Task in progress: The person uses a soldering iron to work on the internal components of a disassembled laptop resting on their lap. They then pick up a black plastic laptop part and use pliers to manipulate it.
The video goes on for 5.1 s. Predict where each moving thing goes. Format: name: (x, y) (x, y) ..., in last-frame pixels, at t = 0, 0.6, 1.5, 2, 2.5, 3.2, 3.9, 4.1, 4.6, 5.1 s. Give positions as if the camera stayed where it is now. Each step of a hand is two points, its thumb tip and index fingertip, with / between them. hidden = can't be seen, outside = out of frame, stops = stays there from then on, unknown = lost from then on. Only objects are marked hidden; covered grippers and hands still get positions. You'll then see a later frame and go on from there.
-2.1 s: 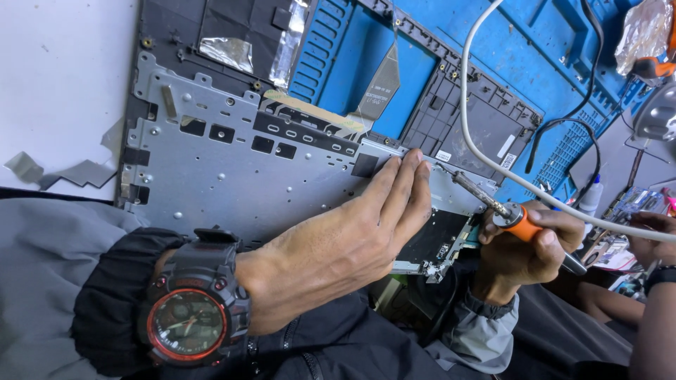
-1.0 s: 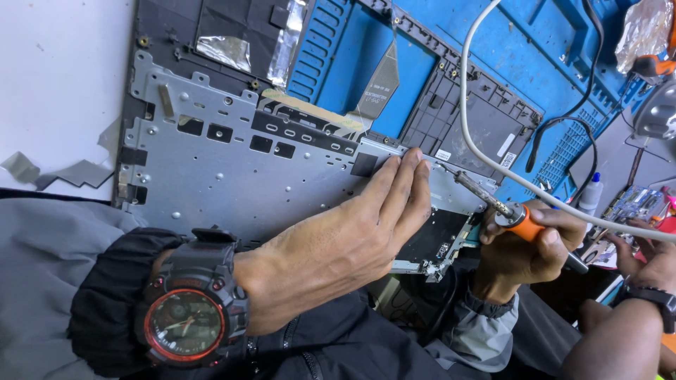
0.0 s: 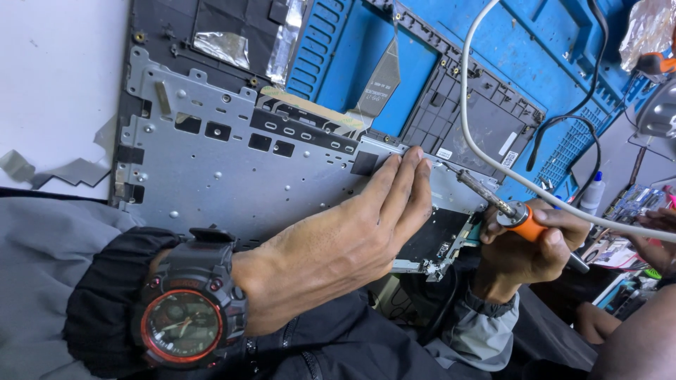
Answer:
orange-handled soldering iron: (523, 222) (521, 219) (522, 219) (523, 219) (522, 220) (523, 220) (524, 220) (528, 222) (563, 241) (601, 264)
left hand: (401, 237)/(427, 176) (401, 236)/(425, 174) (399, 237)/(426, 176) (398, 237)/(423, 176) (398, 238)/(426, 176) (395, 239)/(426, 176) (400, 240)/(429, 176) (400, 240)/(425, 177) (347, 277)/(441, 202) outside
right hand: (549, 233)/(538, 218) (544, 230)/(536, 217) (547, 231)/(538, 215) (547, 232)/(540, 215) (550, 229)/(538, 218) (551, 229)/(541, 218) (549, 232)/(538, 220) (556, 235)/(544, 225) (591, 251)/(579, 235) (626, 274)/(610, 259)

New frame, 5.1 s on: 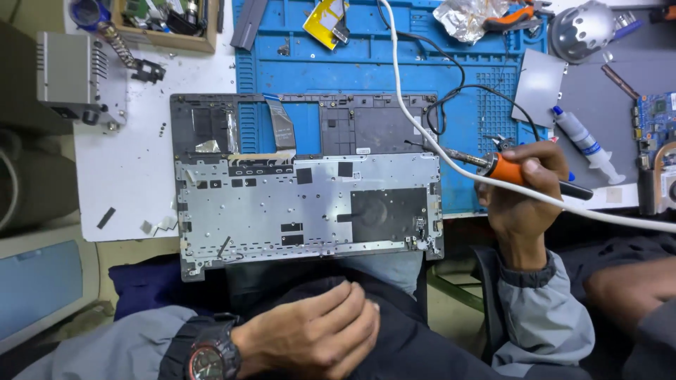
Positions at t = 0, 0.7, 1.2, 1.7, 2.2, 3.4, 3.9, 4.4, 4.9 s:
orange-handled soldering iron: (504, 170) (509, 173) (512, 164) (500, 157) (505, 183) (508, 191) (504, 200) (448, 218) (424, 233)
laptop top case with metal keyboard plate: (306, 182) (306, 180) (301, 178) (293, 180) (275, 164) stops
left hand: (370, 331)/(372, 314) (334, 256)/(343, 251) (382, 243)/(418, 197) (383, 249)/(420, 179) (375, 220)/(404, 167) (358, 220)/(380, 196) (348, 231)/(362, 209) (338, 225)/(348, 214) (332, 230)/(342, 211)
right hand: (523, 166)/(512, 163) (531, 171)/(515, 167) (540, 153)/(521, 154) (516, 152)/(512, 154) (523, 178)/(515, 181) (529, 183)/(516, 185) (524, 196)/(509, 197) (456, 213)/(449, 207) (433, 232)/(427, 228)

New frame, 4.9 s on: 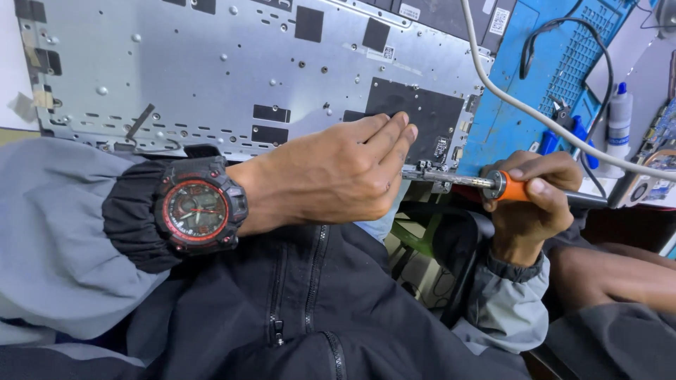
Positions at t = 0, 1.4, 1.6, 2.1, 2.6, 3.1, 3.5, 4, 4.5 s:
orange-handled soldering iron: (510, 187) (504, 186) (506, 185) (500, 186) (502, 186) (501, 181) stops
laptop top case with metal keyboard plate: (296, 47) (292, 61) (290, 63) (292, 63) (299, 58) (315, 47) (309, 46) (303, 47) (312, 46)
left hand: (395, 168)/(408, 141) (392, 177)/(403, 137) (394, 176)/(401, 138) (391, 174)/(401, 136) (389, 169)/(394, 141) (161, 217)/(135, 195) (136, 213)/(100, 199) (111, 208)/(74, 191) (168, 236)/(127, 210)
right hand: (528, 188)/(516, 181) (524, 184)/(512, 180) (524, 184)/(513, 178) (519, 187)/(510, 181) (523, 183)/(512, 180) (519, 179)/(505, 177) stops

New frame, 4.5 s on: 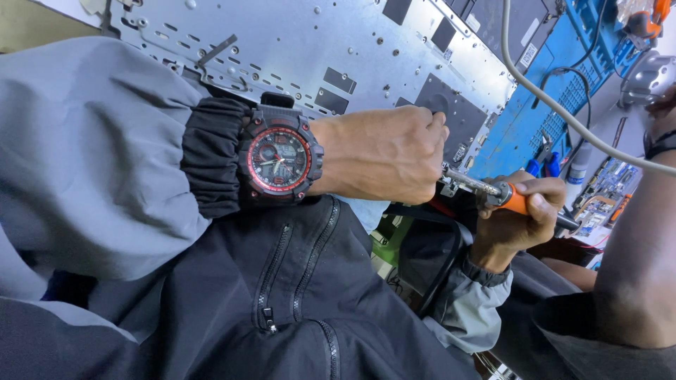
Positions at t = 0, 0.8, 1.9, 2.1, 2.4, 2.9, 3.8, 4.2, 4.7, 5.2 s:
orange-handled soldering iron: (512, 198) (510, 199) (565, 223) (560, 216) (560, 215) (548, 210) (556, 221) (610, 242) (563, 210) (570, 216)
laptop top case with metal keyboard plate: (370, 40) (367, 41) (370, 34) (375, 25) (388, 15) stops
left hand: (191, 200)/(159, 162) (186, 214)/(134, 149) (430, 168)/(474, 168) (452, 198)/(450, 194) (451, 202)/(457, 191) outside outside (517, 138)/(589, 61) (533, 131)/(560, 95) (546, 148)/(545, 95)
right hand: (529, 197)/(517, 193) (529, 197)/(518, 195) (580, 219)/(565, 218) (580, 220)/(565, 211) (575, 215)/(558, 207) (565, 208)/(551, 201) (578, 218)/(561, 209) (631, 247)/(617, 234) (585, 211)/(569, 195) (594, 213)/(571, 204)

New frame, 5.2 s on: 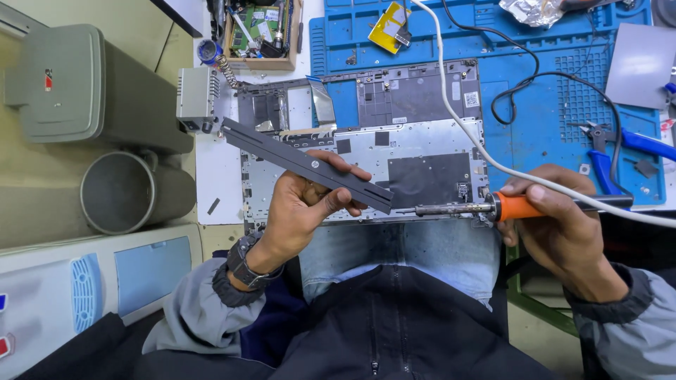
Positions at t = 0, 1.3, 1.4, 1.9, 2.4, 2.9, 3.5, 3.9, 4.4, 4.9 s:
orange-handled soldering iron: (513, 206) (506, 210) (505, 211) (513, 206) (440, 182) (245, 17) outside (217, 6) (196, 13) outside
black plastic HP hinge cover strip: (307, 165) (309, 170) (309, 170) (295, 176) (316, 351) (325, 336) (314, 322) (316, 321) (321, 317) (292, 321)
left hand: (349, 192)/(346, 170) (351, 199)/(347, 179) (350, 199)/(348, 178) (342, 197)/(339, 178) (388, 314)/(386, 291) (375, 285)/(381, 280) (369, 282)/(373, 268) (365, 274)/(373, 266) (368, 273)/(377, 265) (368, 291)/(367, 268)
right hand: (529, 194)/(510, 195) (519, 195)/(499, 198) (519, 196)/(499, 198) (531, 194)/(509, 194) (427, 211)/(421, 183) (207, 29)/(222, 32) outside outside/(191, 0) (138, 20)/(166, 12) (229, 51)/(242, 27)

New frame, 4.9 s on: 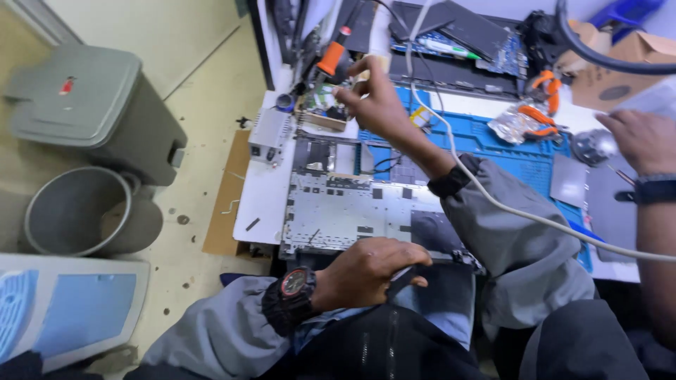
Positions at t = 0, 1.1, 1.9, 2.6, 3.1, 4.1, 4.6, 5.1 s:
black plastic HP hinge cover strip: (401, 280) (363, 208) (368, 231) (377, 223) (379, 228) (375, 253) (373, 254) (377, 245)
blue-handled cutting pliers: (583, 231) (563, 230) (455, 251) (457, 251) (456, 253) (437, 270) (440, 267) (446, 269)
left hand: (427, 285)/(430, 264) (412, 222)/(404, 204) (418, 236)/(404, 216) (421, 231)/(408, 214) (421, 235)/(408, 219) (439, 249)/(437, 233) (438, 247)/(437, 231) (437, 246)/(438, 227)
right hand: (333, 95)/(346, 83) (553, 231)/(576, 221) (446, 275)/(439, 254) (444, 259)/(427, 241) (438, 254)/(429, 247) (419, 273)/(422, 265) (422, 273)/(426, 262) (429, 271)/(420, 259)

